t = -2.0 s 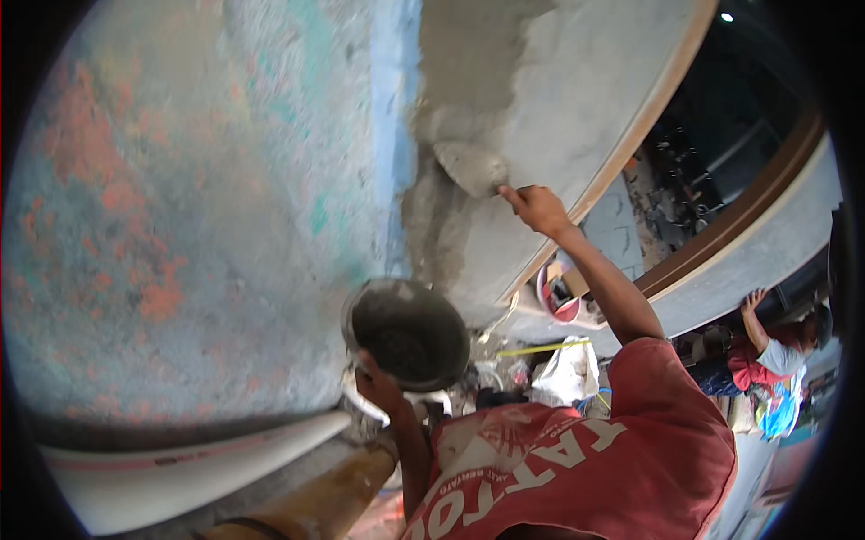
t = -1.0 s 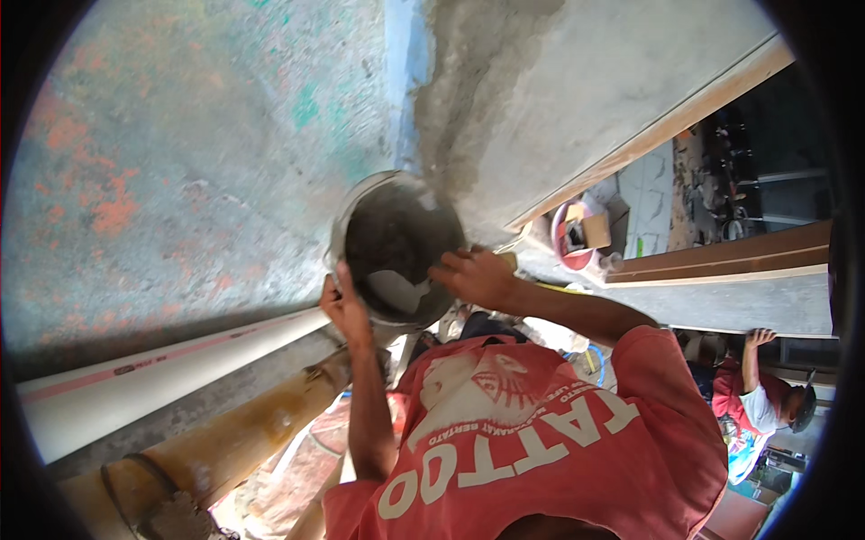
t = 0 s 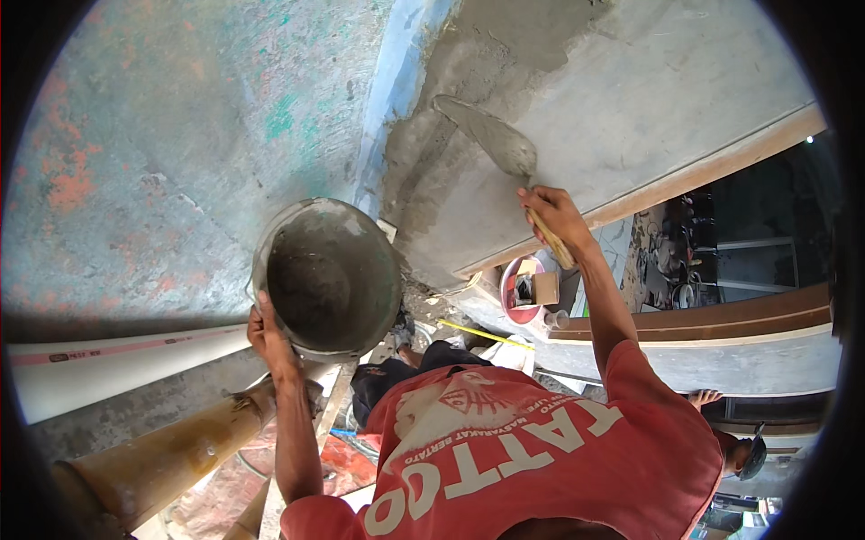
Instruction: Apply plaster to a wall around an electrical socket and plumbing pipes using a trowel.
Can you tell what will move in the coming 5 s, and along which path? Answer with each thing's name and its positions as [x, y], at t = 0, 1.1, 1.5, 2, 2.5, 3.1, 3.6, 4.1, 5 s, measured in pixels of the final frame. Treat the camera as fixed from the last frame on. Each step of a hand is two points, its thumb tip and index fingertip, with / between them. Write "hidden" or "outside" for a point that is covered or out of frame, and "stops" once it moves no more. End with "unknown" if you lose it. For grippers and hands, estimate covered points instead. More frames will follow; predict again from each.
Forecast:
black plaster bucket: [327, 279] [342, 277] [335, 279] [338, 281] [336, 283] [338, 280] [341, 283] [343, 279] [365, 286]
trowel with wooden handle: [514, 159] [497, 114] [564, 146] [574, 66] [569, 75] [474, 173] [561, 4] [483, 118] [383, 286]
left hand: [263, 291]/[282, 301] [277, 277]/[286, 309] [276, 277]/[283, 308] [278, 276]/[289, 306] [277, 278]/[287, 308] [283, 274]/[288, 306] [283, 274]/[291, 306] [287, 270]/[293, 301] [297, 271]/[300, 302]
right hand: [523, 193]/[528, 213] [514, 150]/[517, 164] [551, 183]/[558, 196] [583, 102]/[598, 118] [569, 110]/[576, 127] [485, 187]/[497, 198] [565, 43]/[576, 68] [492, 142]/[504, 157] [400, 296]/[393, 274]

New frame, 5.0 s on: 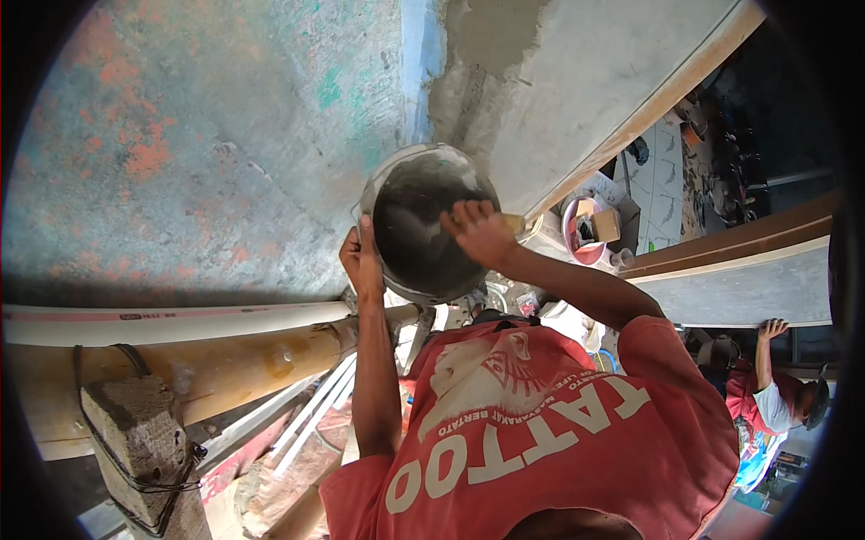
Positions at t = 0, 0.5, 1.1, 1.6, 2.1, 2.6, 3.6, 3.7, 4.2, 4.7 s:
black plaster bucket: [428, 223] [418, 226] stops
trowel with wooden handle: [446, 225] [458, 240] [525, 91] [517, 84] outside outside outside outside outside outside
right hand: [463, 233]/[454, 213] [497, 257]/[491, 238] [536, 118]/[543, 124] [530, 109]/[540, 114] [551, 29]/[560, 49] [559, 23]/[563, 49] outside outside outside outside/[556, 8]

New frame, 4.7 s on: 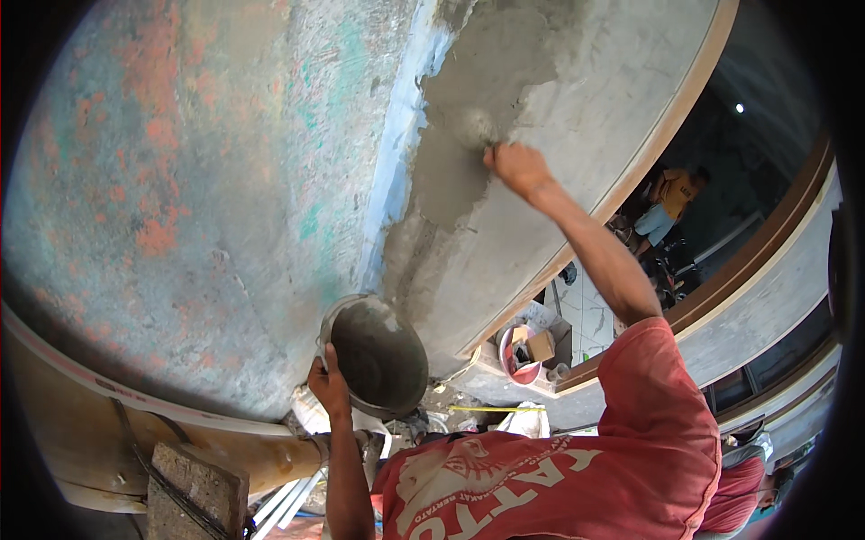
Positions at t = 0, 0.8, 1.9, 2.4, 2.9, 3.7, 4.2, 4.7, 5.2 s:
trowel with wooden handle: [477, 132] [557, 24] [500, 128] [591, 66] [421, 364] [400, 379] [451, 300] [465, 276] [461, 250]
right hand: [487, 150]/[501, 162] [570, 47]/[576, 76] [522, 143]/[537, 163] [598, 92]/[606, 106] [459, 364]/[459, 354] [437, 389]/[435, 374] [458, 327]/[465, 325] [473, 306]/[482, 310] [472, 280]/[482, 278]

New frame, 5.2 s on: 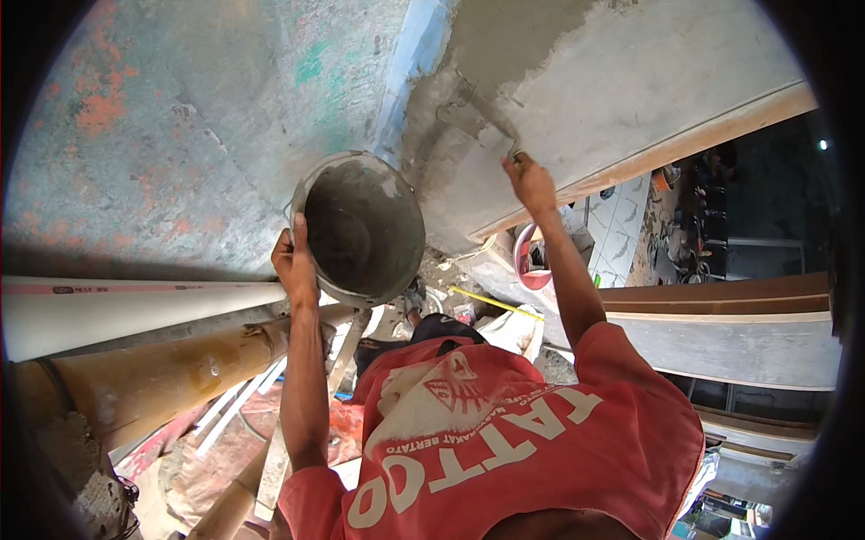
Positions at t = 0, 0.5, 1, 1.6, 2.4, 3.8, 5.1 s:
black plaster bucket: [358, 228] [360, 226] [356, 230] [359, 229] [362, 226] [385, 234] [347, 230]
trowel with wooden handle: [499, 124] [469, 141] [509, 105] [518, 127] [465, 115] [405, 237] [444, 174]
left hand: [300, 218]/[304, 248] [301, 213]/[306, 244] [298, 215]/[302, 246] [302, 217]/[300, 252] [301, 218]/[308, 246] [324, 215]/[317, 248] [282, 228]/[297, 248]
right hand: [504, 162]/[515, 163] [472, 174]/[483, 173] [503, 143]/[513, 146] [508, 160]/[510, 174] [464, 143]/[478, 146] [428, 245]/[417, 225] [444, 196]/[448, 200]

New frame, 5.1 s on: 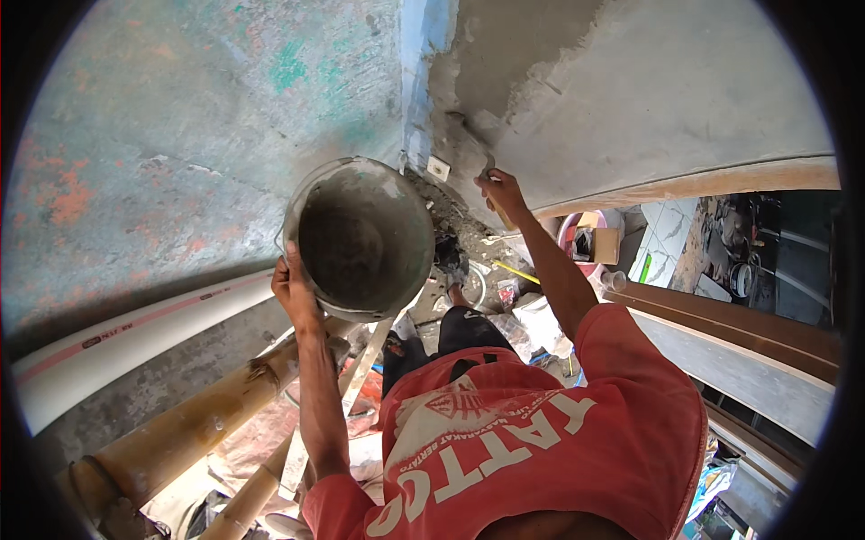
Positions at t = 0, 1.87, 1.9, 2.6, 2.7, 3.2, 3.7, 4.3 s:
trowel with wooden handle: [478, 155] [454, 151] [455, 149] [453, 143] [450, 134] [504, 98] [468, 155] [545, 104]
right hand: [478, 180]/[483, 184] [456, 176]/[466, 180] [456, 173]/[465, 177] [450, 163]/[461, 166] [453, 156]/[464, 160] [491, 135]/[500, 149] [469, 180]/[479, 184] [527, 150]/[538, 163]

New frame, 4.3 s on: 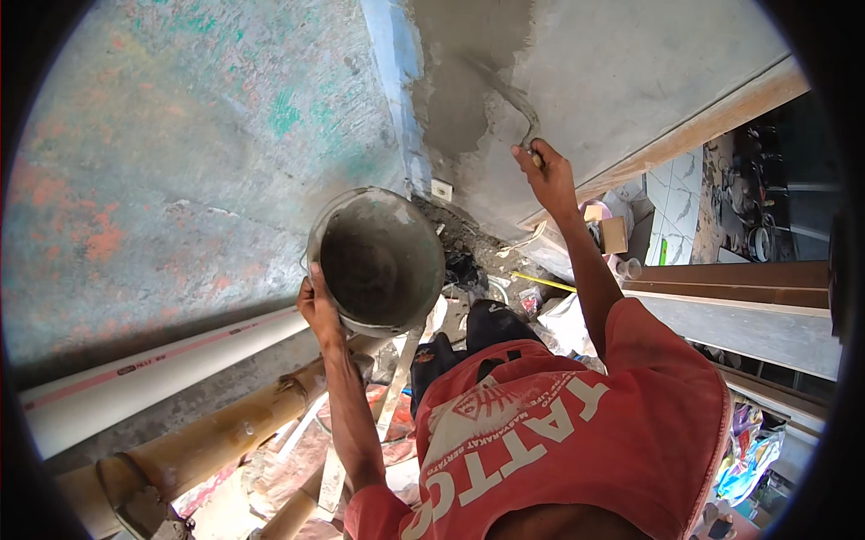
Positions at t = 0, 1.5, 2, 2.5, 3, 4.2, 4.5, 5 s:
trowel with wooden handle: [519, 108] [465, 179] [497, 199] [466, 155] [480, 169] [510, 93] [494, 109] [492, 93]
left hand: [314, 269]/[330, 278] [303, 281]/[317, 281] [304, 284]/[317, 284] [315, 275]/[332, 283] [319, 269]/[332, 288] [328, 257]/[336, 288] stops
right hand: [511, 154]/[525, 165] [469, 199]/[478, 207] [505, 220]/[513, 223] [476, 179]/[486, 179] [488, 192]/[498, 195] [518, 145]/[529, 161] [508, 138]/[523, 145] [508, 126]/[516, 139]

